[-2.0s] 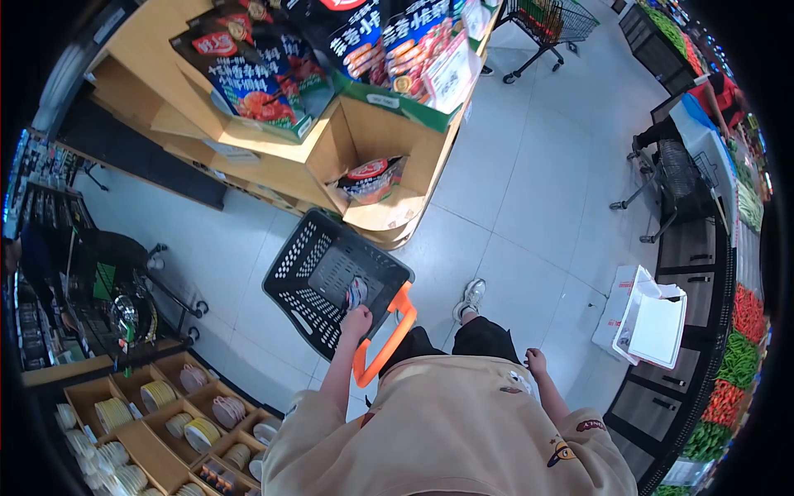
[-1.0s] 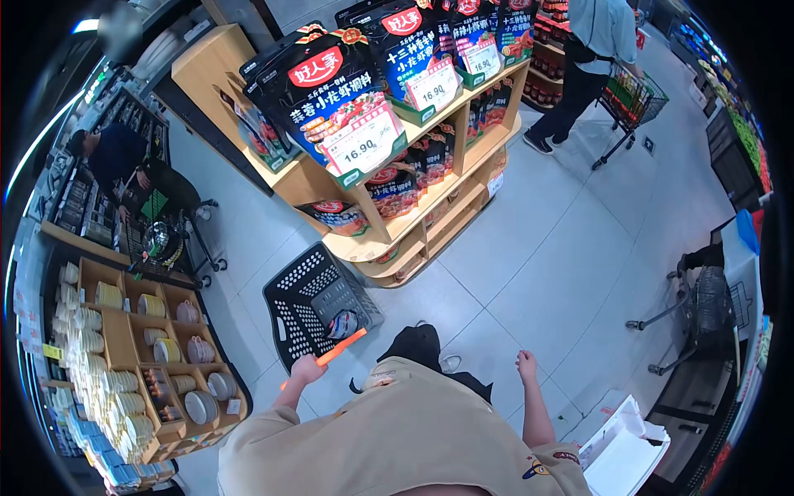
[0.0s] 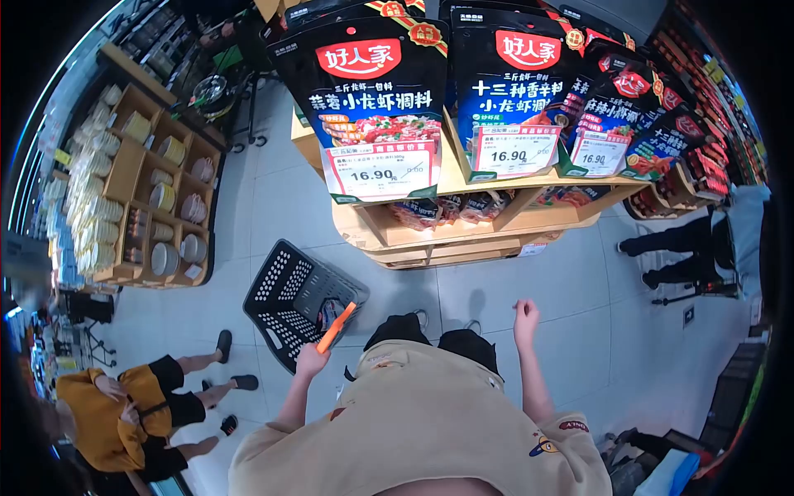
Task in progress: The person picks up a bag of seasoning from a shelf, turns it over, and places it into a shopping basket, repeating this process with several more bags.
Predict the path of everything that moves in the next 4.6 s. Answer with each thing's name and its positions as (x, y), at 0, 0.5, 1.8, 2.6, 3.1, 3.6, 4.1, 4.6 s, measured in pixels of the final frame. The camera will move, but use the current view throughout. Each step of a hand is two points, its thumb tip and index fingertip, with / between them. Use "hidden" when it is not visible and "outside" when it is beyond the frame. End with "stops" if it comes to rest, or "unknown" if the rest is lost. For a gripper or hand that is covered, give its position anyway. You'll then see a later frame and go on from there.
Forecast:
black shopping basket with orange handle: (304, 304) (347, 335) (356, 343) stops
garlic crayfish seasoning bag with orange bottom edge: (370, 105) (370, 105) (519, 212) (530, 267) (520, 260) (522, 261) (503, 295) hidden
left hand: (327, 354)/(323, 355) (403, 367)/(396, 368) (440, 346)/(426, 304) (500, 344)/(494, 323) (496, 339)/(490, 316) (495, 335)/(491, 315) (480, 332)/(499, 300) unknown
right hand: (521, 302)/(517, 309) (487, 160)/(501, 110) (620, 142)/(602, 124) (593, 242)/(577, 236) (547, 324)/(544, 292) (546, 324)/(545, 296) (495, 382)/(505, 353) (487, 432)/(489, 418)

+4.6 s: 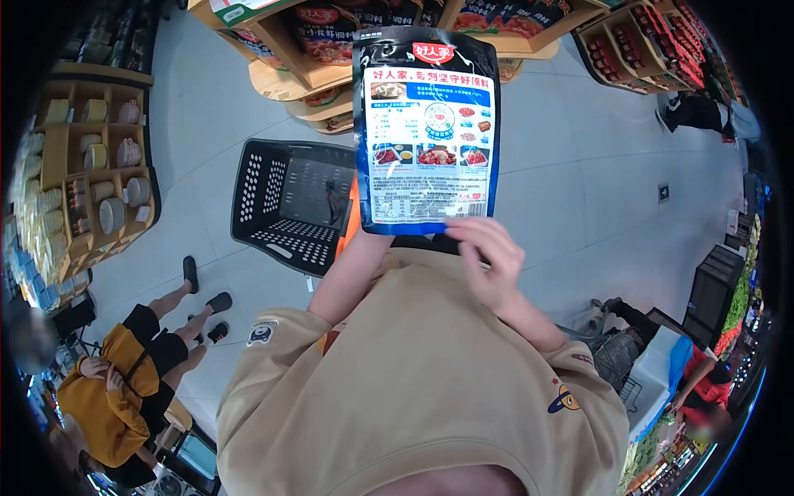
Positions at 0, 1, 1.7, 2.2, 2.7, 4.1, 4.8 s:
black shopping basket with orange handle: (295, 205) (265, 224) (411, 235) (416, 256) (434, 236) (423, 206) (420, 207)
right hand: (458, 247)/(455, 223) (365, 260)/(360, 242) (433, 310)/(429, 307) (438, 361)/(441, 355) (413, 342)/(419, 337) (445, 301)/(468, 302) (449, 318)/(462, 319)

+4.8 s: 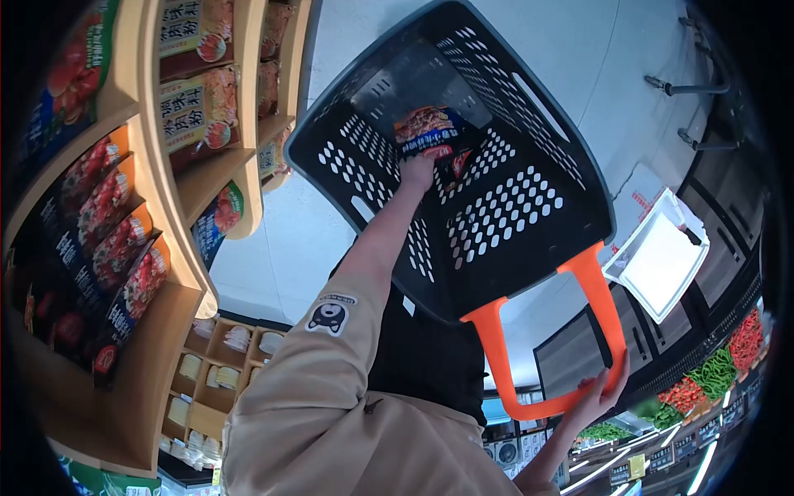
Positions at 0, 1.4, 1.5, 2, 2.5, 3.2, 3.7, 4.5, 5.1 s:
black shopping basket with orange handle: (453, 161) outside outside outside hidden hidden hidden hidden hidden
garlic crayfish seasoning bag with orange bottom edge: (424, 134) outside stops
left hand: (427, 165)/(429, 158) (252, 423)/(238, 398) (223, 468)/(207, 446) unknown
right hand: (608, 370)/(627, 352) (623, 391)/(665, 331) (539, 417)/(570, 348) (508, 390)/(564, 330) (487, 414)/(566, 339) (475, 411)/(565, 335) (473, 420)/(565, 346) outside outside

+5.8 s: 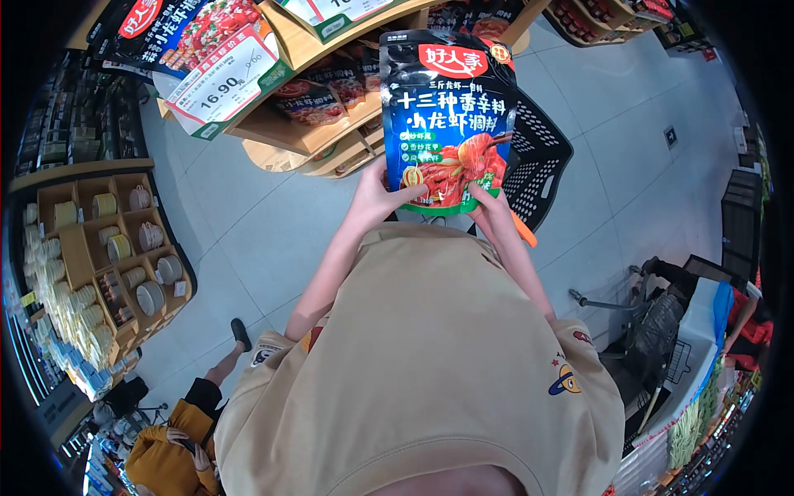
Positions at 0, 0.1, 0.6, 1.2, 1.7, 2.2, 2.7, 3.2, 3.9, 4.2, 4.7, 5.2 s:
black shopping basket with orange handle: (533, 161) (533, 161) (533, 161) (533, 161) (533, 161) (533, 161) (533, 161) (533, 161) (533, 161) (542, 157) (549, 125) (560, 119)
thirteen-spice crayfish seasoning bag with green bottom edge: (448, 124) (448, 123) (356, 130) (349, 145) (398, 157) (403, 165) (411, 169) (442, 175) (433, 180) (460, 141) (475, 71) (491, 60)
left hand: (423, 183)/(416, 163) (410, 166)/(412, 159) (405, 147)/(411, 167) (407, 163)/(409, 193) (426, 186)/(437, 227) (441, 202)/(446, 234) (448, 196)/(458, 227) (475, 207)/(481, 236) (450, 193)/(469, 211) (474, 164)/(487, 187) (491, 96)/(495, 124) (503, 88)/(502, 114)

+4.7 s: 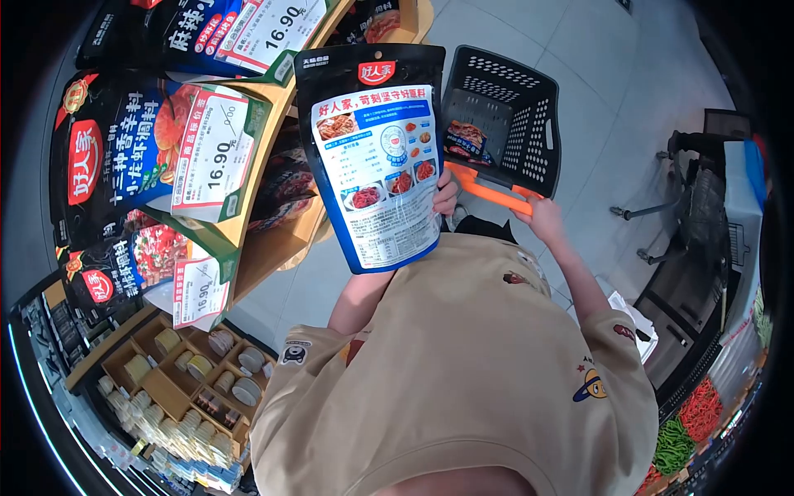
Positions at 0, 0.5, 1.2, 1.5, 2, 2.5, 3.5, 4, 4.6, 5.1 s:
black shopping basket with orange handle: (496, 122) (508, 106) (553, 89) (616, 76) (616, 76) (616, 76) (616, 76) (616, 76) (616, 76) (543, 58)
thirteen-spice crayfish seasoning bag with green bottom edge: (376, 157) (395, 139) (423, 114) (444, 108) (439, 106) (443, 94) (519, 86) (519, 85) (521, 60) (500, 80)
left hand: (411, 164)/(432, 190) (419, 140)/(434, 171) (500, 118)/(509, 142) (535, 110)/(550, 135) (528, 104)/(559, 126) (533, 96)/(561, 118) (514, 96)/(515, 114) (532, 51)/(504, 25) (555, 28)/(553, 24) (517, 51)/(509, 47)
right hand: (512, 211)/(529, 208) (539, 197)/(553, 191) (547, 184)/(555, 176) (561, 140)/(557, 131) (561, 109)/(554, 89) (561, 100)/(554, 84) (577, 66)/(569, 62) (588, 69)/(575, 67) (585, 72)/(583, 58) (564, 142)/(566, 156)

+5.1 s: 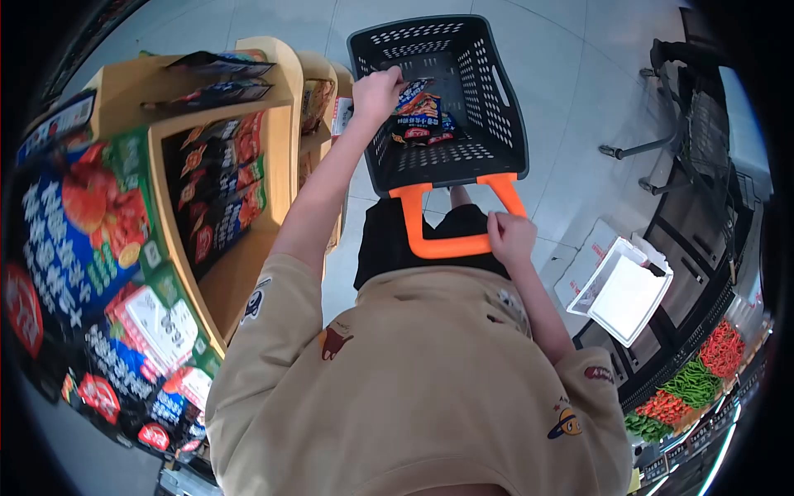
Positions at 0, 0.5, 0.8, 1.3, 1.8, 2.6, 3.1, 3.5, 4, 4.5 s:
black shopping basket with orange handle: (438, 105) (431, 101) (428, 118) (414, 90) (406, 192) (395, 278) (386, 305) (395, 281) (381, 334) (381, 334)
thirteen-spice crayfish seasoning bag with green bottom edge: (413, 99) (445, 125) (445, 125) (445, 125) hidden hidden hidden hidden hidden hidden
spicy mala crayfish seasoning bag with red bottom edge: (122, 362) (122, 362) (122, 362) (122, 362) (122, 362) (116, 359) (108, 337) (98, 394) (175, 445) (237, 361)
left hand: (408, 83)/(396, 83) (402, 75)/(403, 73) (406, 85)/(407, 84) (409, 114)/(408, 105) (344, 223)/(340, 211) (148, 402)/(141, 398) (132, 386)/(126, 376) (129, 438)/(126, 429) (192, 489)/(182, 482) (240, 438)/(227, 423)
right hand: (489, 217)/(496, 229) (497, 224)/(498, 226) (497, 221)/(495, 227) (493, 217)/(499, 228) (475, 213)/(490, 215) (481, 217)/(486, 215) (479, 229)/(481, 230) (483, 219)/(484, 222) (419, 221)/(416, 213) (320, 377)/(288, 327)

